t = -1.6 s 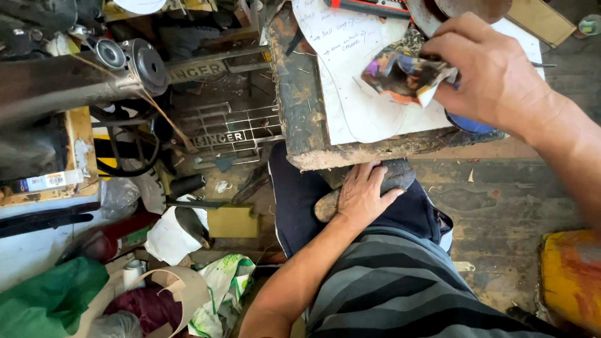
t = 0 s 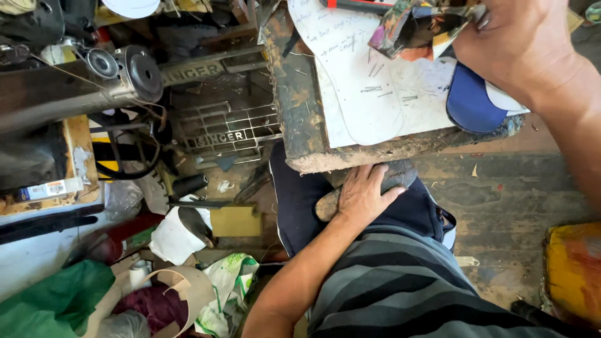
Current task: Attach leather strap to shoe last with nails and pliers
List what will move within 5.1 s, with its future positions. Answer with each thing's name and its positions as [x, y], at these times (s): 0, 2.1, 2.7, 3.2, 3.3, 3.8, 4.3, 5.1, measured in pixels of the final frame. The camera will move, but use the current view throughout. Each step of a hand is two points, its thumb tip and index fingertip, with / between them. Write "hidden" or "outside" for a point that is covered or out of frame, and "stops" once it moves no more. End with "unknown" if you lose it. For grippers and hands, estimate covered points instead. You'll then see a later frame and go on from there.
wooden shoe last: [366, 191] hidden [401, 186] [396, 185] [397, 187] [405, 186] [410, 189] [404, 189]
left hand: [402, 189]/[385, 168] [382, 146]/[371, 136] [437, 200]/[425, 177] [432, 191]/[422, 167] [430, 193]/[422, 169] [437, 193]/[429, 170] [442, 201]/[438, 176] [439, 199]/[433, 174]
right hand: [470, 24]/[460, 11] outside [443, 43]/[446, 43] [420, 75]/[423, 80] [418, 80]/[436, 85] [418, 55]/[435, 54] [431, 52]/[424, 57] [495, 55]/[476, 69]

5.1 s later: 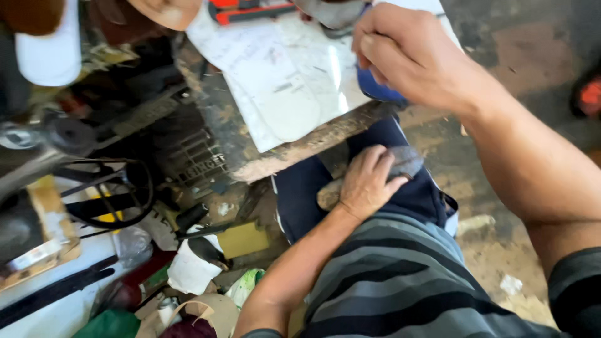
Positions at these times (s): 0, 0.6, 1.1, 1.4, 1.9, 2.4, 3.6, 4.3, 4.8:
metal lasting pliers: [342, 30] [342, 30] [342, 30] [342, 30] [342, 30] [342, 30] [342, 30] [342, 30] [367, 28]
small nail: hidden hidden hidden hidden hidden [399, 124] [389, 152] [386, 154] hidden
right hand: [375, 45]/[365, 62] [402, 146]/[405, 144] [410, 140]/[409, 139] [421, 118]/[421, 127] [326, 69]/[332, 68] [400, 119]/[406, 127] [391, 151]/[386, 140] [390, 160]/[385, 144] [383, 59]/[405, 34]

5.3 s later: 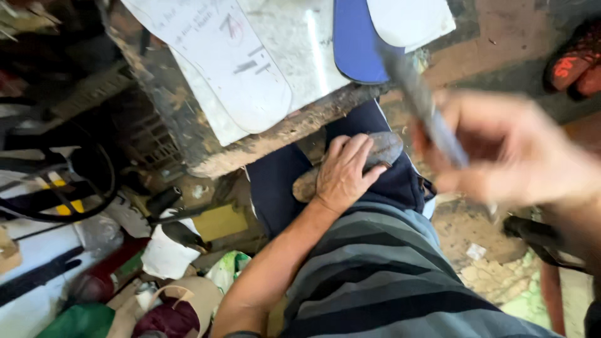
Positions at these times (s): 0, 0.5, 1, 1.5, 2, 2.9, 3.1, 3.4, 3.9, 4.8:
brown leather strap with buckle: hidden hidden hidden hidden hidden [386, 171] [387, 172] [387, 172] [379, 182] [375, 184]
metal lasting pliers: [424, 108] [393, 146] [409, 126] [390, 144] [390, 155] [372, 124] [377, 123] stops
left hand: [385, 166]/[370, 138] [384, 166]/[374, 138] [383, 171]/[372, 143] [381, 169]/[371, 140] [383, 170]/[377, 144] [389, 170]/[375, 145] [389, 171]/[377, 147] [390, 170]/[379, 145] [375, 153]/[373, 135] [372, 147]/[372, 146]
right hand: [428, 170]/[419, 153] [398, 163]/[389, 162] [397, 167]/[389, 168] [392, 167]/[387, 172] [391, 171]/[386, 175] [380, 140]/[380, 134] [380, 149]/[379, 140] [375, 154]/[377, 140] stops

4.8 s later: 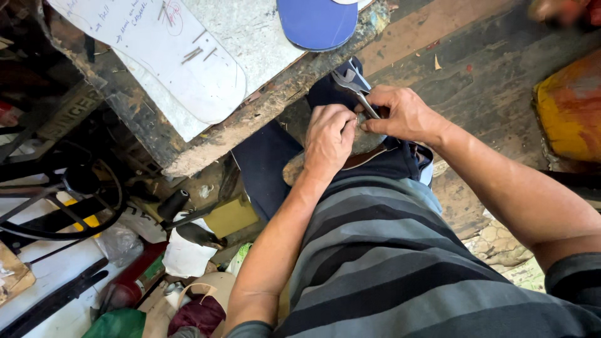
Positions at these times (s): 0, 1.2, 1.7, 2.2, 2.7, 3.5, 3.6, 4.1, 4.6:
wooden shoe last: [340, 152] [337, 148] [339, 149] [339, 151] [337, 144] [339, 152] [336, 140] [345, 145] [342, 141]
metal lasting pliers: [359, 90] [384, 107] [381, 119] [374, 130] [394, 118] [376, 139] [366, 132] [411, 125] [394, 133]
left hand: [356, 120]/[356, 118] [354, 123]/[353, 120] [354, 119]/[353, 116] [352, 129]/[353, 120] [348, 129]/[346, 122] [347, 127]/[342, 128] [347, 127]/[342, 127] [364, 135]/[355, 116] [362, 131]/[352, 112]
right hand: [361, 127]/[360, 110] [377, 147]/[373, 153] [371, 144]/[372, 156] [378, 150]/[375, 161] [377, 161]/[378, 167] [377, 157]/[377, 160] [376, 154]/[378, 164] [405, 148]/[402, 135] [391, 154]/[387, 142]

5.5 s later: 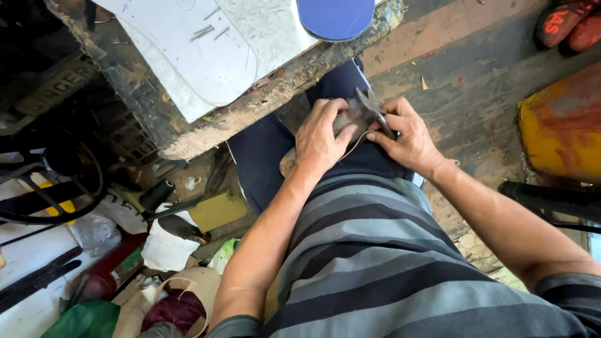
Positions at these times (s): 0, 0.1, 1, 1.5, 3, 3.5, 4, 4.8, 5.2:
wooden shoe last: [338, 134] [338, 131] [334, 123] [337, 136] [358, 108] [343, 107] [357, 105] [395, 131] [393, 131]
brown leather strap with buckle: [361, 141] [364, 133] [358, 107] [358, 156] [356, 100] [349, 98] [357, 93] [405, 121] [400, 124]
metal lasting pliers: [375, 113] [386, 108] [382, 67] [379, 103] [392, 87] [387, 77] [395, 75] [449, 83] [446, 73]
left hand: [356, 127]/[348, 106] [365, 136]/[349, 98] [361, 106]/[336, 97] [355, 149]/[331, 105] [344, 76]/[353, 72] [324, 70]/[333, 74] [344, 57]/[340, 62] [408, 97]/[402, 100] [401, 99]/[397, 103]
right hand: [367, 135]/[374, 129] [368, 133]/[377, 123] [350, 94]/[364, 75] [359, 145]/[366, 120] [370, 112]/[382, 106] [370, 94]/[378, 83] [386, 92]/[385, 84] [429, 84]/[434, 97] [421, 88]/[429, 100]

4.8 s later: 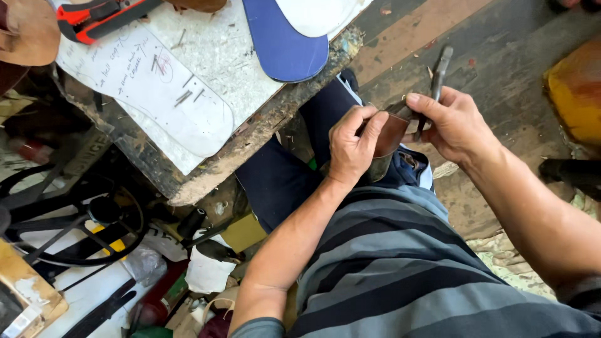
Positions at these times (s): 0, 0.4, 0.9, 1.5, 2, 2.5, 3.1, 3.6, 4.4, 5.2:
wooden shoe last: [381, 146] [379, 146] [351, 158] [323, 161] [336, 148] stops
brown leather strap with buckle: [390, 134] [385, 139] [370, 169] [348, 147] [358, 132] [357, 134] [354, 142] stops
metal lasting pliers: [436, 84] [429, 77] [403, 71] [402, 89] [254, 31] [249, 41] [249, 41] [249, 41] [249, 41] [377, 133]
small nail: hidden hidden hidden hidden hidden [191, 83] [372, 115] [358, 115] hidden hidden
left hand: [384, 114]/[381, 117] [378, 117]/[376, 120] [378, 145]/[360, 102] [342, 128]/[332, 103] [359, 115]/[325, 97] [355, 119]/[360, 118] [357, 127]/[352, 123] [359, 127]/[354, 116] [351, 123]/[352, 120] [353, 122]/[352, 117]
right hand: [408, 95]/[417, 105] [399, 100]/[411, 110] [372, 116]/[393, 116] [371, 102]/[376, 90] [281, 90]/[266, 51] [188, 82]/[192, 76] [367, 109]/[377, 111] [359, 114]/[365, 112] [273, 82]/[301, 53] [380, 146]/[372, 145]

